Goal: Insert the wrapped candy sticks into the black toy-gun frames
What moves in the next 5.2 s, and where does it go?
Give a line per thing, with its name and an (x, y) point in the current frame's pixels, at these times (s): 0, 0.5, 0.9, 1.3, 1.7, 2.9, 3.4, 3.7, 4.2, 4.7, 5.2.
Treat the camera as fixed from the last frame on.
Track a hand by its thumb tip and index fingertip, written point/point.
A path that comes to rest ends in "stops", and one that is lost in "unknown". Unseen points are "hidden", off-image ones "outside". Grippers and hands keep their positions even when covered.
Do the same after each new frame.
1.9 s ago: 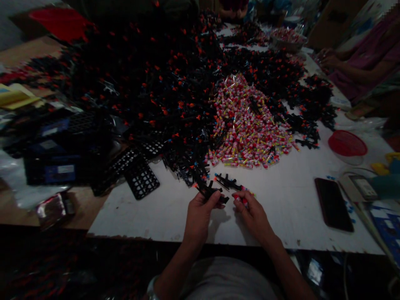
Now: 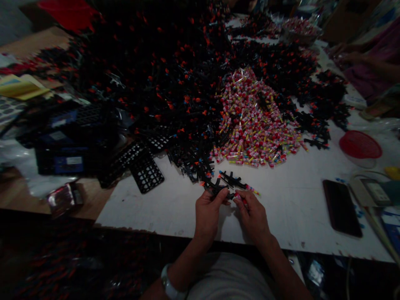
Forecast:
black toy gun with candy stick: (234, 181) (234, 181) (234, 181) (234, 181) (234, 181) (234, 181) (235, 180) (278, 181) (285, 183) (274, 181) (274, 181)
black toy gun frame: (216, 190) (219, 190) (234, 187) (234, 187) (234, 187) (234, 187) (238, 186) (279, 187) (285, 189) (276, 186) (276, 186)
black toy gun frame: hidden hidden hidden (202, 178) (199, 176) (209, 180) (223, 176) (243, 175) hidden hidden hidden
black toy gun frame: hidden hidden hidden hidden hidden hidden hidden hidden (225, 180) (213, 172) (213, 180)
wrapped pink candy stick: (239, 198) (239, 203) (257, 191) hidden hidden hidden hidden hidden hidden hidden hidden
wrapped pink candy stick: hidden hidden hidden (236, 165) (232, 174) (224, 189) hidden hidden hidden hidden hidden
wrapped pink candy stick: hidden hidden hidden hidden hidden hidden hidden hidden (259, 170) (236, 186) (238, 188)
left hand: (227, 190)/(226, 191) (228, 189)/(228, 193) (207, 178)/(202, 173) (207, 183)/(202, 174) (206, 179)/(202, 176) (223, 186)/(217, 180) (202, 176)/(203, 172) (226, 177)/(233, 167) (222, 188)/(220, 175) (221, 177)/(215, 177) (225, 185)/(222, 184)
right hand: (238, 201)/(234, 194) (231, 205)/(231, 201) (258, 186)/(256, 176) (238, 167)/(233, 163) (232, 177)/(227, 166) (228, 194)/(222, 197) (243, 194)/(241, 181) (254, 176)/(248, 167) (252, 169)/(258, 167) (232, 187)/(231, 182) (238, 194)/(234, 189)

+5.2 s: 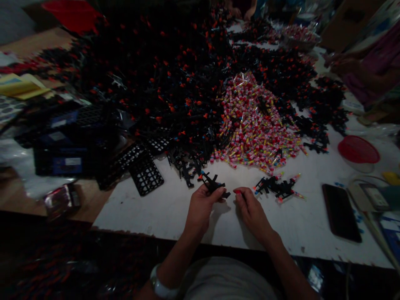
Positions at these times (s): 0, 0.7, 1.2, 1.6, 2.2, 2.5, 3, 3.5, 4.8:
black toy gun frame: (214, 184) (215, 184) (217, 185) (251, 184) (251, 184) (251, 184) (251, 184) (251, 184) hidden
black toy gun frame: hidden hidden hidden hidden (202, 175) (204, 186) (204, 185) (204, 185) (238, 187)
black toy gun frame: hidden hidden hidden (199, 174) (186, 180) (183, 190) (183, 190) (183, 190) (190, 190)
wrapped pink candy stick: hidden hidden hidden (233, 162) (225, 183) (220, 194) (224, 192) (224, 193) hidden
left hand: (225, 188)/(222, 188) (225, 189)/(222, 188) (224, 190)/(223, 186) (200, 180)/(197, 169) (195, 183)/(197, 179) (210, 184)/(209, 194) (215, 187)/(214, 187) (214, 187)/(212, 188) (194, 189)/(185, 184)
right hand: (238, 198)/(234, 193) (236, 197)/(228, 195) (239, 201)/(232, 201) (238, 172)/(230, 164) (209, 183)/(211, 178) (217, 194)/(217, 191) (225, 196)/(220, 193) (225, 196)/(218, 194) (231, 165)/(228, 159)

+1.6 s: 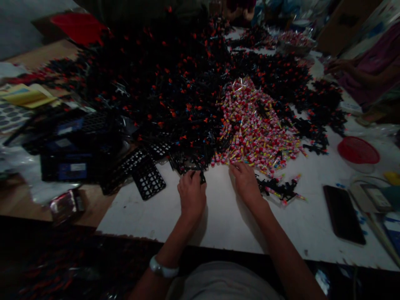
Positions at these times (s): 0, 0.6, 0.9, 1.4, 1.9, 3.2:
black toy gun frame: hidden (204, 178) (206, 189) (206, 188) (206, 188) (240, 189)
black toy gun frame: (201, 177) (188, 183) (185, 193) (185, 193) (185, 193) (192, 193)
wrapped pink candy stick: (234, 165) (226, 185) (222, 197) (226, 195) (225, 195) hidden
left hand: (202, 183)/(199, 172) (197, 185)/(199, 182) (212, 187)/(211, 197) (217, 190)/(216, 190) (216, 189)/(214, 191) (196, 192)/(187, 187)
right hand: (239, 174)/(231, 167) (211, 186)/(212, 181) (219, 197)/(219, 194) (227, 199)/(222, 195) (227, 198)/(220, 196) (233, 167)/(229, 162)

